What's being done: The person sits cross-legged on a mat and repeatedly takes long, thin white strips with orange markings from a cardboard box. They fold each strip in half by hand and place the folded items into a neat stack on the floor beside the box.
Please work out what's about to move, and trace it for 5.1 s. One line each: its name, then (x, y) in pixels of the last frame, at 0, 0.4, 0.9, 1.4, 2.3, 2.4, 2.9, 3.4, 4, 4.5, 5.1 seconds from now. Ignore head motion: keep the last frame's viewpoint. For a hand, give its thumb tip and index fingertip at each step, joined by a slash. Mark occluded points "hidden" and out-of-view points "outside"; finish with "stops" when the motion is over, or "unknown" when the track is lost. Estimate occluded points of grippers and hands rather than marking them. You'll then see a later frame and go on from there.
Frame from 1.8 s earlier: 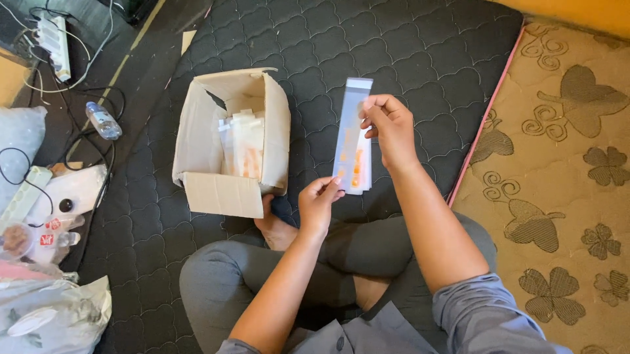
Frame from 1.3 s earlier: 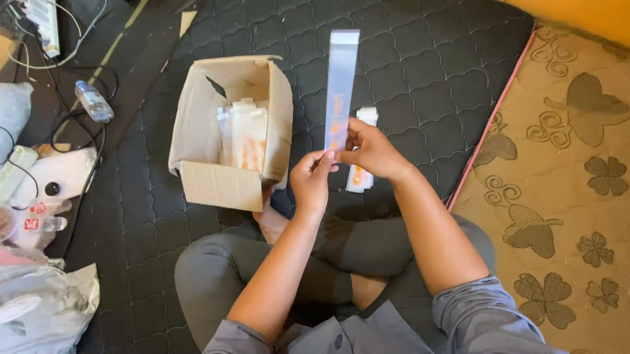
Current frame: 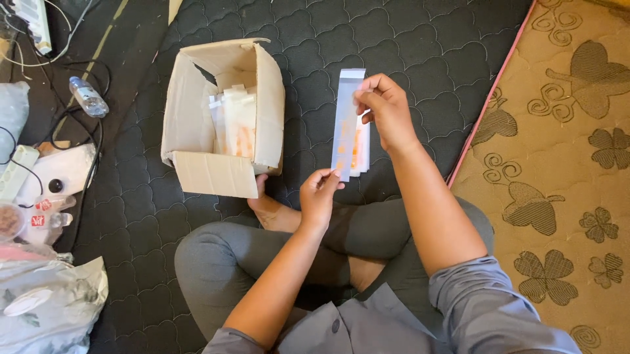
translucent white strip with orange markings: (346, 125) (344, 117) (319, 88) (307, 98) (320, 92) (326, 95) (358, 106) (311, 106) (308, 109) (315, 105) (314, 119)
left hand: (339, 173)/(338, 170) (324, 168)/(323, 161) (266, 102)/(264, 99) (349, 96)/(347, 99) (268, 106)/(269, 105) (272, 106)/(274, 104) (309, 117)/(310, 113) (263, 117)/(260, 113) (259, 120)/(257, 113) (260, 122)/(257, 119) (259, 125)/(256, 116)
right hand: (359, 93)/(359, 91) (365, 89)/(366, 88) (363, 92)/(367, 89) (351, 103)/(359, 105) (359, 97)/(361, 92) (355, 102)/(353, 96) (326, 123)/(331, 114) (351, 100)/(359, 97) (349, 103)/(356, 96) (357, 101)/(359, 96) (363, 102)/(364, 91)

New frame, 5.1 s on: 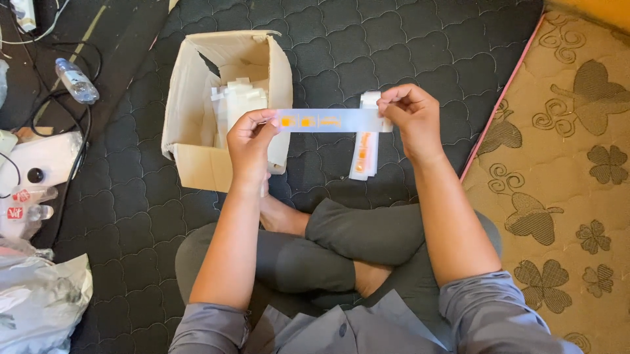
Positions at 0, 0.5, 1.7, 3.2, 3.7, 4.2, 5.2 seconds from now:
translucent white strip with orange markings: (333, 120) (327, 114) (301, 128) (352, 116) (341, 108) (367, 111) (346, 124)
left hand: (276, 123)/(273, 113) (273, 118)/(270, 110) (325, 135)/(317, 126) (311, 133)/(304, 126) (301, 128)/(291, 120) (348, 161)/(341, 150) (339, 140)/(348, 145)
right hand: (383, 105)/(385, 94) (369, 114)/(377, 86) (338, 133)/(342, 120) (341, 131)/(346, 118) (371, 106)/(376, 97) (381, 97)/(398, 80) (355, 115)/(361, 99)

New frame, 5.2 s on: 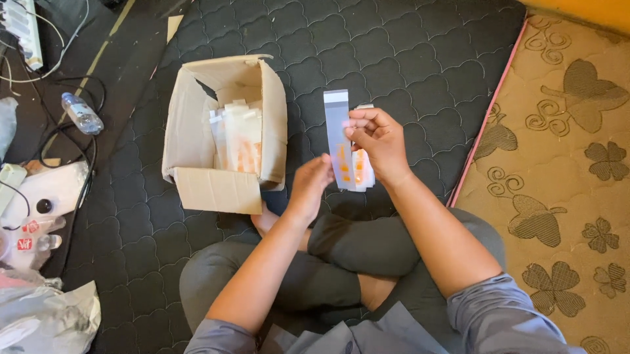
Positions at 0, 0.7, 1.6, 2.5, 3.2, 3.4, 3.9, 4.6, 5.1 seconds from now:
translucent white strip with orange markings: (340, 140) (334, 138) (328, 124) (357, 137) (362, 143) (361, 147) (362, 153) stops
left hand: (333, 156)/(342, 159) (328, 149)/(327, 147) (329, 162)/(329, 159) (350, 180)/(349, 176) (349, 181)/(348, 173) (351, 185)/(350, 178) (343, 172)/(337, 162) (243, 135)/(237, 138) (258, 160)/(252, 159)
right hand: (347, 130)/(352, 115) (341, 135)/(346, 119) (338, 159)/(326, 126) (368, 116)/(370, 113) (374, 124)/(374, 119) (372, 129)/(372, 124) (364, 129)/(364, 120) (216, 97)/(209, 95) (265, 135)/(271, 136)

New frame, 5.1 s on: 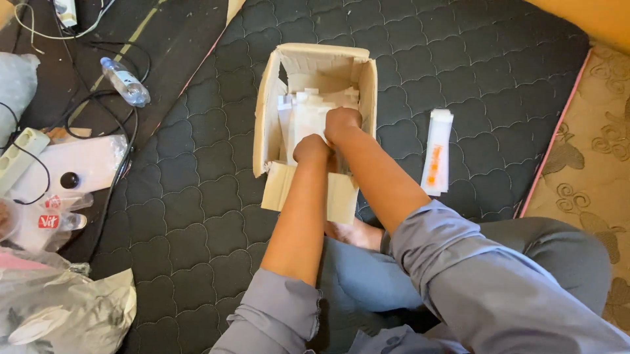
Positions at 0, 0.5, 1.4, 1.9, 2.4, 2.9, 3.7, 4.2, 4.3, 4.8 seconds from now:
translucent white strip with orange markings: hidden hidden (423, 118) (457, 162) (466, 162) (463, 161) (471, 153) (474, 156) stops
left hand: (329, 154)/(320, 152) (325, 155)/(317, 152) (414, 143)/(412, 136) (452, 180)/(448, 168) (462, 182)/(458, 174) (461, 137)/(457, 141) (472, 148)/(463, 150) (462, 187)/(452, 183) (464, 192)/(453, 188) (457, 195)/(451, 189)
right hand: (334, 129)/(337, 131) (324, 133)/(337, 127) (434, 121)/(439, 103) (468, 156)/(471, 131) (474, 150)/(479, 126) (471, 155)/(476, 129) (483, 150)/(489, 122) (492, 144)/(504, 114) (495, 142)/(508, 112) (497, 141)/(515, 109)

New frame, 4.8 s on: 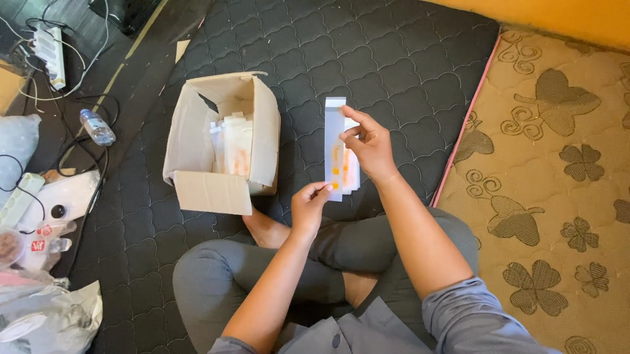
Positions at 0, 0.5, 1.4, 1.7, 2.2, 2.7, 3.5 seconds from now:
translucent white strip with orange markings: (335, 149) (327, 132) (331, 149) (335, 159) (339, 161) (335, 141) (319, 132)
left hand: (331, 187)/(330, 183) (326, 173)/(324, 169) (334, 189)/(332, 185) (335, 197)/(333, 192) (337, 198)/(335, 195) (308, 175)/(305, 170) (279, 145)/(276, 138)
right hand: (344, 136)/(345, 107) (330, 153)/(330, 118) (341, 145)/(338, 128) (344, 141)/(342, 130) (348, 132)/(348, 130) (363, 123)/(364, 125) (359, 131)/(359, 127)

